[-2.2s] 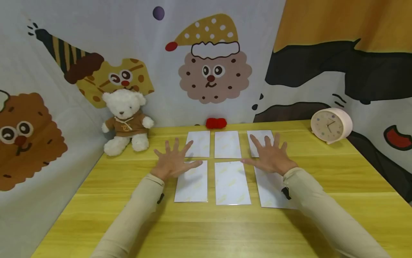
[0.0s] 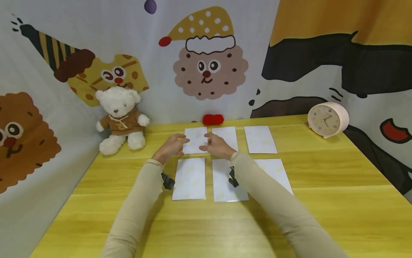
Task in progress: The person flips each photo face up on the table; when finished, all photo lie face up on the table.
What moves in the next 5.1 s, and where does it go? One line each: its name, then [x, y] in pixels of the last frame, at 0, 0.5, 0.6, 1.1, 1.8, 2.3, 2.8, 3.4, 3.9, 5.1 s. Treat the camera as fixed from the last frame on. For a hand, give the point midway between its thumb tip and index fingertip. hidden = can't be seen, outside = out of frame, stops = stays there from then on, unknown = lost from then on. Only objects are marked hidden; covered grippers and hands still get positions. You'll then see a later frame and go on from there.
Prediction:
salad bowl photo: [195, 140] [194, 139] [194, 138] [193, 135] [192, 135] [195, 131] [193, 134] [193, 134] [193, 137] [192, 141]
left hand: [189, 138] [181, 135] [180, 134] [186, 133] [191, 130] [197, 132] [191, 139] [183, 140] [183, 146] [182, 150]
right hand: [203, 141] [200, 140] [198, 138] [191, 135] [191, 129] [196, 126] [201, 132] [203, 138] [202, 142] [200, 146]

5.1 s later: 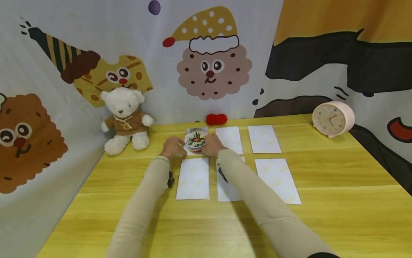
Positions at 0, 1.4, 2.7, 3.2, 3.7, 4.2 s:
green leaves photo: [229, 140] [229, 140] [224, 134] [225, 132] [224, 129] [223, 128]
left hand: [186, 150] [209, 139] [219, 136] [223, 128] [227, 126] [227, 131]
right hand: [203, 146] [225, 136] [223, 131] [223, 127] [227, 118] [230, 125]

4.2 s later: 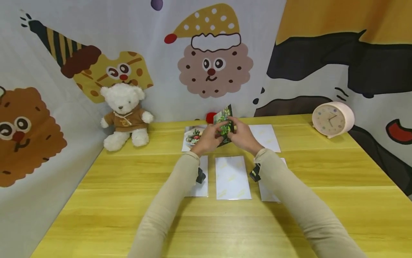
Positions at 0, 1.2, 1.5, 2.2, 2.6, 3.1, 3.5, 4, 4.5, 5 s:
green leaves photo: [223, 126] [227, 137] stops
left hand: [227, 129] [218, 142] [218, 144] [217, 146] [218, 145] [217, 139] [234, 138] [252, 139] [256, 137] [252, 135]
right hand: [230, 124] [237, 138] [236, 139] [235, 139] [234, 141] [233, 138] [245, 143] [268, 141] [265, 139] [259, 132]

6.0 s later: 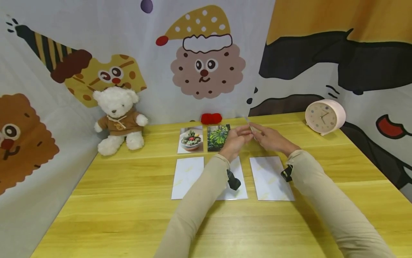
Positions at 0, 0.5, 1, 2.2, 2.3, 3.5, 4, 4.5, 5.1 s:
left hand: [254, 130] [257, 126] [260, 126] [244, 139] [243, 139] [235, 135] [176, 154] [171, 169] [172, 170]
right hand: [252, 127] [256, 121] [261, 117] [266, 132] [265, 134] [262, 136] [246, 144] [209, 165] [194, 176]

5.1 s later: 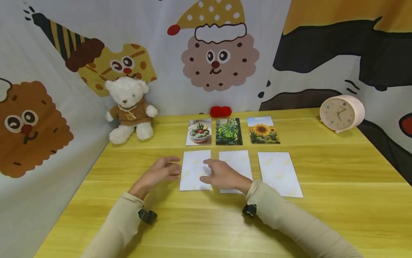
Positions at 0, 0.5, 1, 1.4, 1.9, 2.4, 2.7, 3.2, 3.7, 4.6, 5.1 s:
yellow ginkgo leaf photo: [196, 170] [195, 166] [196, 163] [197, 163] [196, 158] [195, 159] [194, 159] [194, 155] [194, 160] [193, 170] [193, 169]
left hand: [180, 162] [179, 156] [186, 158] [188, 157] [192, 151] [198, 154] [200, 155] [187, 157] [181, 160] [181, 172] [181, 173]
right hand: [202, 169] [197, 162] [195, 164] [194, 162] [194, 156] [197, 151] [199, 154] [207, 152] [206, 159] [202, 171] [201, 171]

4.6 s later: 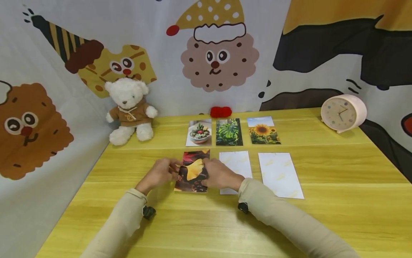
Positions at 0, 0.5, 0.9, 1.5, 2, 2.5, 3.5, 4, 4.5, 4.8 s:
left hand: [181, 173] [181, 174] [181, 173] [182, 174] [185, 163] [214, 168] [217, 161] [218, 160] [222, 162] [225, 159]
right hand: [202, 172] [201, 172] [201, 172] [202, 172] [209, 162] [232, 163] [232, 170] [231, 169] stops

